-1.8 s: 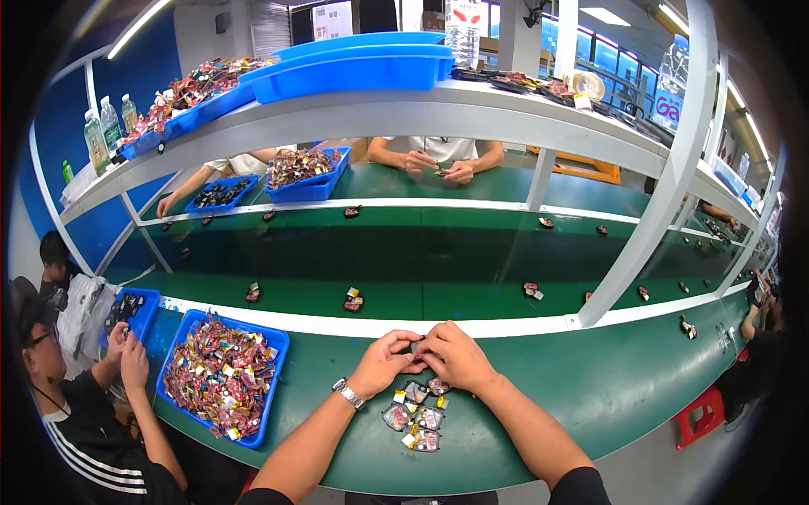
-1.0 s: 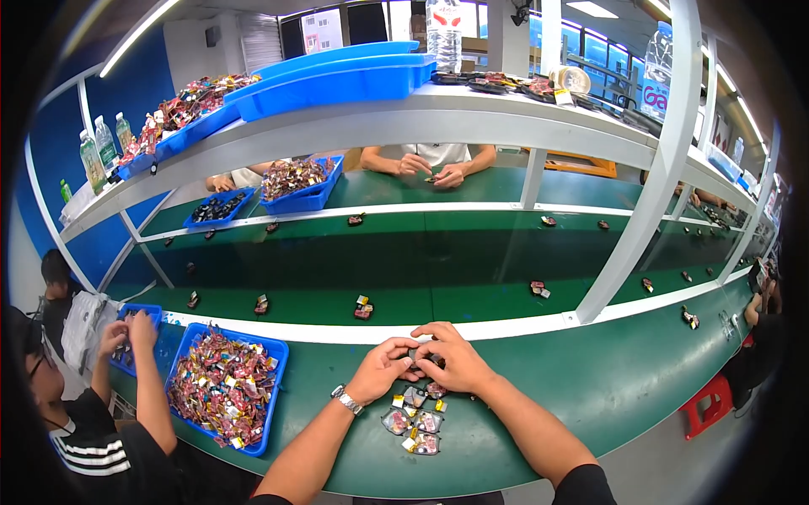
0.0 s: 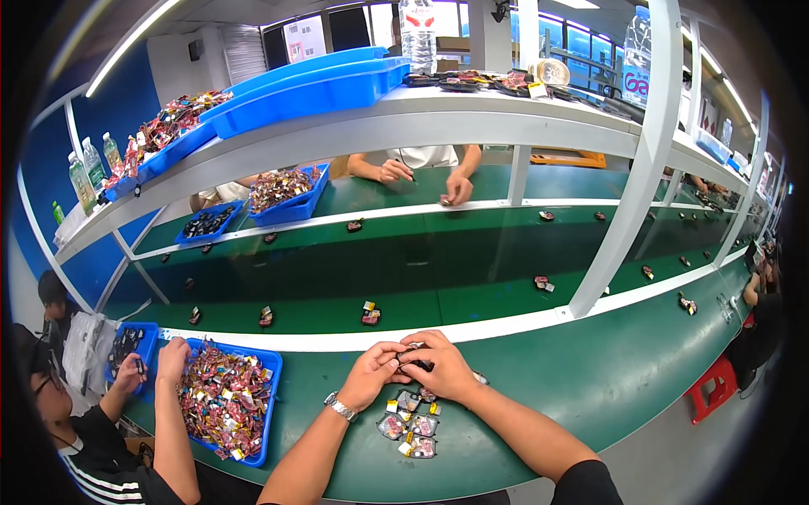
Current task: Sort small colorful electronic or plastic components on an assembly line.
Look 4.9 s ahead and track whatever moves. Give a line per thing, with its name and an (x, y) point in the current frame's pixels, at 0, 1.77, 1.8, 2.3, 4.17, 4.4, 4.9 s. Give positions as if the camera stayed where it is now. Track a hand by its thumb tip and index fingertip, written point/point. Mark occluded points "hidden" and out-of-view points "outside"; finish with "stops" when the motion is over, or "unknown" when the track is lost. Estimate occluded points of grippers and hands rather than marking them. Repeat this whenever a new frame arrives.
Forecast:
black plastic shell with red circuit board: (407, 357) (402, 351) (401, 349) (449, 294) (491, 294) stops
black plastic shell with red circuit board: (370, 314) (370, 314) (370, 314) (370, 314) (387, 366) stops
left hand: (396, 361)/(403, 349) (395, 357)/(403, 345) (394, 356)/(401, 344) (390, 350)/(393, 336) (397, 359)/(401, 347) stops
right hand: (407, 368)/(405, 360) (405, 363)/(403, 353) (404, 363)/(402, 351) (441, 301)/(451, 291) (410, 362)/(407, 354) (412, 368)/(407, 360) (414, 369)/(414, 363)

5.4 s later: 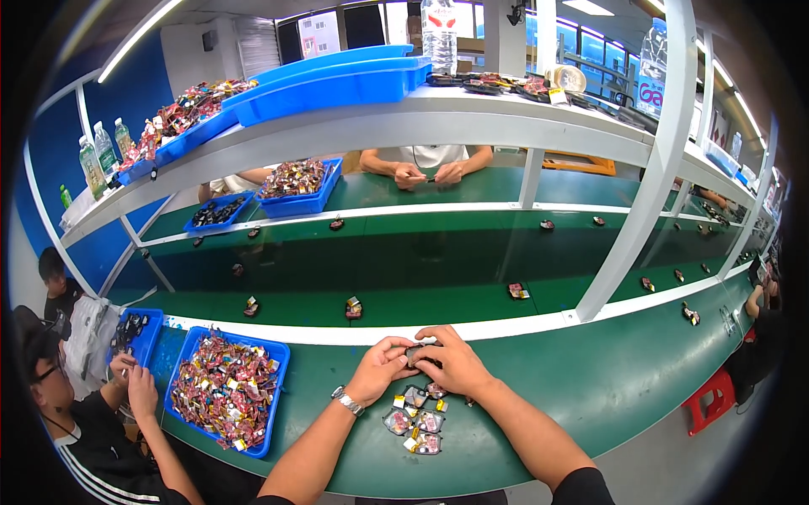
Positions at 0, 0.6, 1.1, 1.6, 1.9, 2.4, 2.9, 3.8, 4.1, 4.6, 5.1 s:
black plastic shell with red circuit board: (413, 356) (419, 356) (422, 355) (421, 354) (426, 352) (424, 352) (425, 349) (426, 347) (429, 347) (422, 349) (413, 351)

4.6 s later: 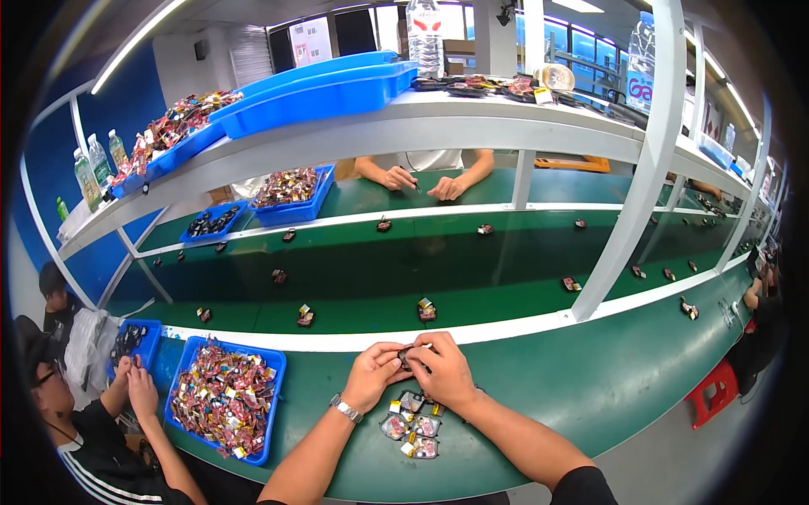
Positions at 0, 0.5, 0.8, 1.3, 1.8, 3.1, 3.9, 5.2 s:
black plastic shell with red circuit board: (406, 357) (391, 361) (376, 363) (466, 306) (564, 297) stops
black plastic shell with red circuit board: (426, 311) (426, 311) (426, 311) (426, 311) (443, 318) (398, 369) (402, 368) (418, 363)
right hand: (413, 360)/(411, 352) (412, 363)/(410, 356) (408, 363)/(408, 353) (483, 302)/(491, 288) (460, 314)/(469, 301) (416, 364)/(415, 356) (421, 375)/(420, 367) (414, 373)/(412, 366)

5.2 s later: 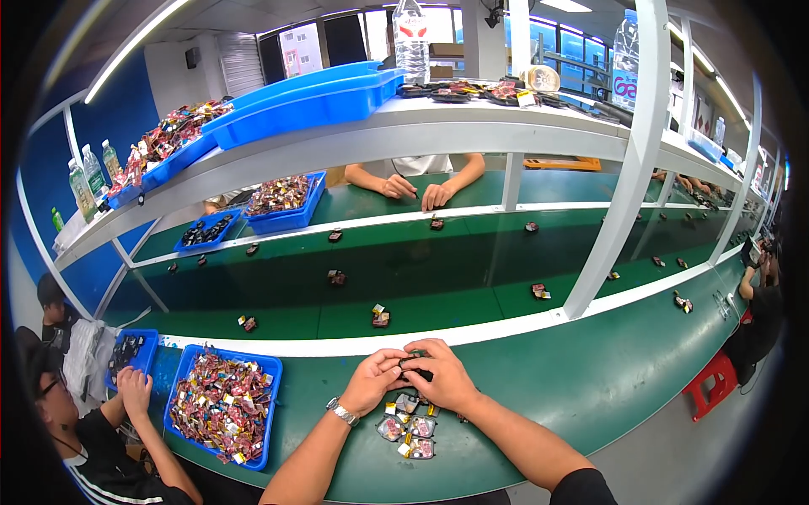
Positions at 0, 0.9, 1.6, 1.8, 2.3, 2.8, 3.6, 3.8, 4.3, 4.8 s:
black plastic shell with red circuit board: (410, 362) (406, 358) (390, 362) (391, 364) (406, 338) (462, 306) stops
black plastic shell with red circuit board: (380, 317) (380, 317) (380, 317) (380, 317) (380, 317) (413, 315) (387, 369) (387, 366) (396, 367) (404, 366)
left hand: (400, 369)/(405, 356) (394, 364)/(397, 354) (397, 362)/(401, 351) (398, 363)/(402, 351) (390, 354)/(391, 336) (396, 356)/(399, 344) (398, 364)/(406, 348) (398, 364)/(406, 348) (404, 372)/(410, 350) (399, 364)/(405, 353)
right hand: (409, 375)/(407, 367) (406, 375)/(399, 363) (409, 368)/(403, 359) (410, 367)/(405, 360) (424, 338)/(422, 322) (423, 316)/(441, 302) (409, 367)/(410, 352) (415, 366)/(411, 356) (414, 369)/(412, 364) (409, 371)/(408, 366)

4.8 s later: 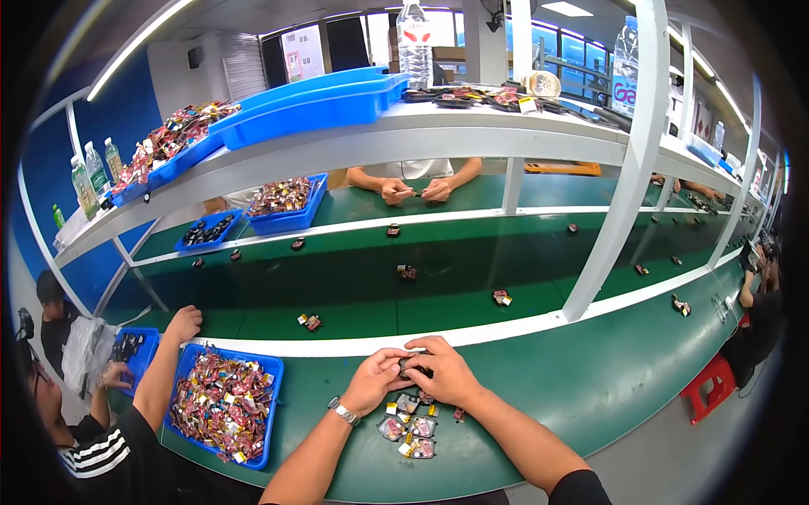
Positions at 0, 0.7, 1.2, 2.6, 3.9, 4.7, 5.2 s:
black plastic shell with red circuit board: (408, 365) (408, 362) (411, 359) (459, 298) (483, 296) stops
black plastic shell with red circuit board: (432, 365) (432, 365) (432, 365) (432, 365) (407, 365) stops
left hand: (400, 365)/(406, 354) (397, 364)/(400, 355) (394, 361)/(397, 351) (395, 354)/(397, 336) (401, 364)/(409, 346) (405, 371)/(411, 357) (405, 371)/(413, 356)
right hand: (411, 372)/(409, 366) (406, 374)/(401, 365) (404, 373)/(400, 363) (458, 305)/(462, 296) (425, 382)/(413, 366) (420, 380)/(419, 370) (420, 379)/(416, 372)

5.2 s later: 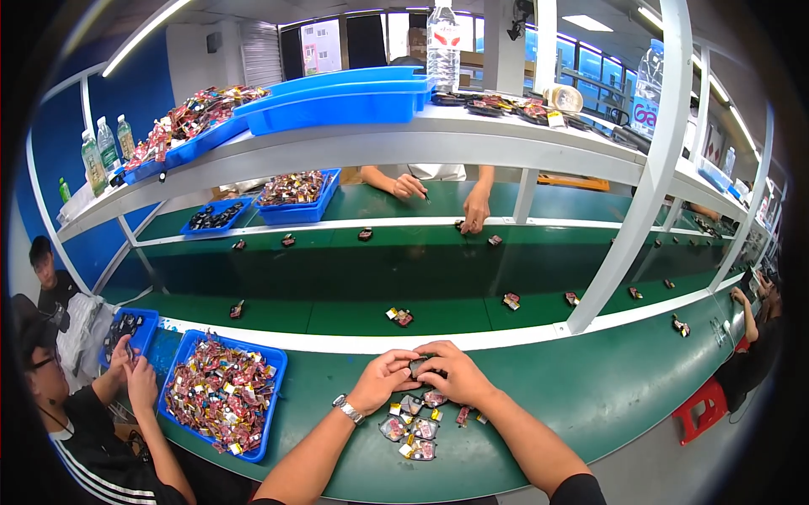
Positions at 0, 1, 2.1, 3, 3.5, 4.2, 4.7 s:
left hand: (408, 372)/(417, 357) (411, 380)/(413, 374) (404, 370)/(411, 360) (407, 369)/(413, 359) (404, 369)/(413, 360) (403, 368)/(408, 359) (403, 366)/(408, 355)

